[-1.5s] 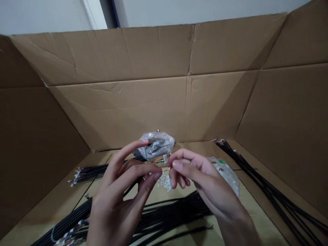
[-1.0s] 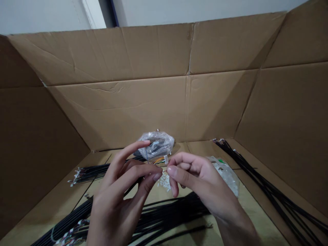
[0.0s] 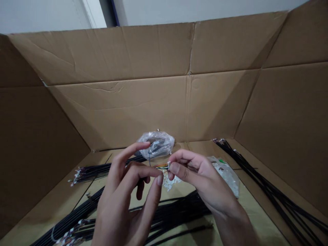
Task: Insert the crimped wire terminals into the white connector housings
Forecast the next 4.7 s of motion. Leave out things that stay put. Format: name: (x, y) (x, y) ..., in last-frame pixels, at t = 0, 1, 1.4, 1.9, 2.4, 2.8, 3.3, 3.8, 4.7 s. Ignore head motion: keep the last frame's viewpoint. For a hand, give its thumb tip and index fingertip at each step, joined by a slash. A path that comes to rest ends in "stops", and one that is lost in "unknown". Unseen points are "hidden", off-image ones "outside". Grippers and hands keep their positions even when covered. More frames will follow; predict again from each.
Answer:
black cable with coloured wires and white connector: (160, 167) (160, 168) (160, 168) (160, 168) (160, 169) (161, 170) (161, 172) stops
left hand: (152, 175)/(160, 177) (152, 176)/(159, 179) (152, 176)/(161, 178) (152, 177)/(162, 179) (150, 176)/(160, 180) (149, 178)/(160, 183) (163, 181)/(160, 183) (146, 181)/(160, 186) (146, 180)/(159, 186)
right hand: (166, 163)/(166, 166) (164, 165)/(167, 173) (165, 166)/(169, 177) (164, 166)/(169, 178) (165, 170)/(168, 177) (165, 173)/(169, 178) (166, 176)/(171, 181) (165, 174)/(171, 181) (166, 175)/(171, 178)

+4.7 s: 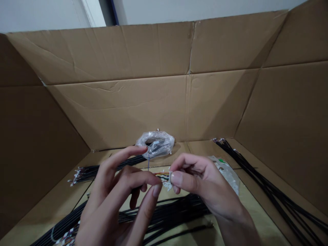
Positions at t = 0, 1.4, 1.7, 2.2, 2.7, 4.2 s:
left hand: (145, 180)/(158, 186) (144, 184)/(156, 189) (146, 185)/(157, 189) (143, 183)/(156, 187) (143, 184)/(155, 188) (142, 185)/(156, 188)
right hand: (165, 175)/(170, 178) (163, 178)/(169, 181) (162, 181)/(169, 184) (163, 181)/(171, 184) (162, 179)/(169, 182) (163, 184)/(171, 184)

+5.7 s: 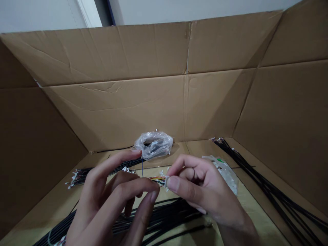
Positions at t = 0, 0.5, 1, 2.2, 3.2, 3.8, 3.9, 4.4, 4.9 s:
black cable with coloured wires and white connector: (156, 180) (156, 180) (156, 180) (156, 180) (154, 180) (154, 179) (154, 179) (156, 176) (160, 172)
left hand: (136, 191)/(149, 193) (139, 188)/(150, 191) (139, 187)/(151, 190) (139, 189)/(152, 189) (129, 179)/(136, 167) (133, 168)/(142, 177) (136, 168)/(146, 176) (137, 168)/(151, 174) (147, 182)/(143, 181)
right hand: (160, 196)/(170, 183) (161, 198)/(170, 185) (160, 195)/(169, 182) (159, 193)/(167, 182) (159, 189)/(167, 180) (159, 186)/(167, 180) (159, 184)/(166, 180) (163, 172)/(169, 177) (166, 170)/(173, 173)

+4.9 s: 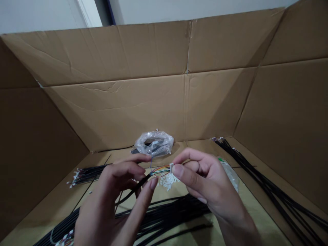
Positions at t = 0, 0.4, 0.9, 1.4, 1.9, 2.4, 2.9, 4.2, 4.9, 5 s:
black cable with coloured wires and white connector: (161, 170) (161, 170) (167, 177) (174, 185) (162, 170) (157, 164) (156, 162) (157, 166) stops
right hand: (167, 168)/(174, 172) (168, 173)/(175, 172) (171, 163)/(169, 161) (169, 169)/(177, 173) (163, 172)/(169, 183) (155, 175)/(160, 182) (156, 167)/(160, 171) (167, 173)/(167, 176) (158, 168)/(159, 175) (158, 171)/(157, 175)

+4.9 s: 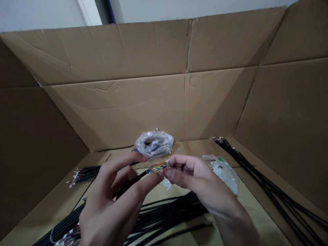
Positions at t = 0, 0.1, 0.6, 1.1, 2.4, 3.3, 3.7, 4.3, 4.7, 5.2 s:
black cable with coloured wires and white connector: (158, 167) (158, 168) (155, 166) (157, 167) (157, 168) (154, 167) (154, 168) (154, 169) stops
left hand: (142, 186)/(159, 179) (143, 190)/(159, 180) (140, 181)/(155, 180) (142, 175)/(157, 176) (138, 181)/(157, 175) (161, 176)/(161, 177) (143, 173)/(153, 176) (138, 175)/(152, 176) (134, 175)/(150, 178) (136, 175)/(152, 177)
right hand: (157, 168)/(159, 175) (158, 170)/(157, 175) (162, 167)/(164, 164) (159, 166)/(162, 169) (161, 169)/(164, 170) (158, 172)/(161, 173) (156, 170)/(159, 171) (155, 171)/(158, 174) (156, 171)/(159, 175) (154, 175)/(160, 179)

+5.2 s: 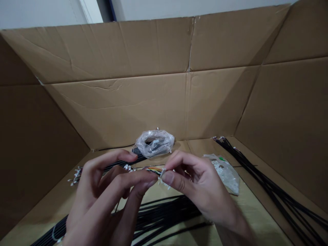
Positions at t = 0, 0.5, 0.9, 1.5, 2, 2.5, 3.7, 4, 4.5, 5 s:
black cable with coloured wires and white connector: (153, 169) (153, 170) (152, 172) (152, 174) (152, 175) (154, 168) (161, 168) (160, 168) (163, 161) (166, 160)
left hand: (137, 174)/(154, 177) (137, 174)/(153, 176) (134, 184)/(153, 182) (156, 184)/(160, 184) (130, 189)/(151, 186) (147, 176)/(157, 178) (164, 171)/(166, 179) (163, 170)/(163, 184) (158, 167)/(161, 163) (156, 168)/(163, 162)
right hand: (156, 175)/(162, 178) (156, 176)/(163, 181) (156, 176)/(163, 179) (155, 179)/(163, 182) (154, 181)/(163, 184) (159, 169)/(160, 173) (166, 159)/(168, 174) (167, 160)/(169, 174) (169, 156)/(172, 170) (170, 156)/(176, 170)

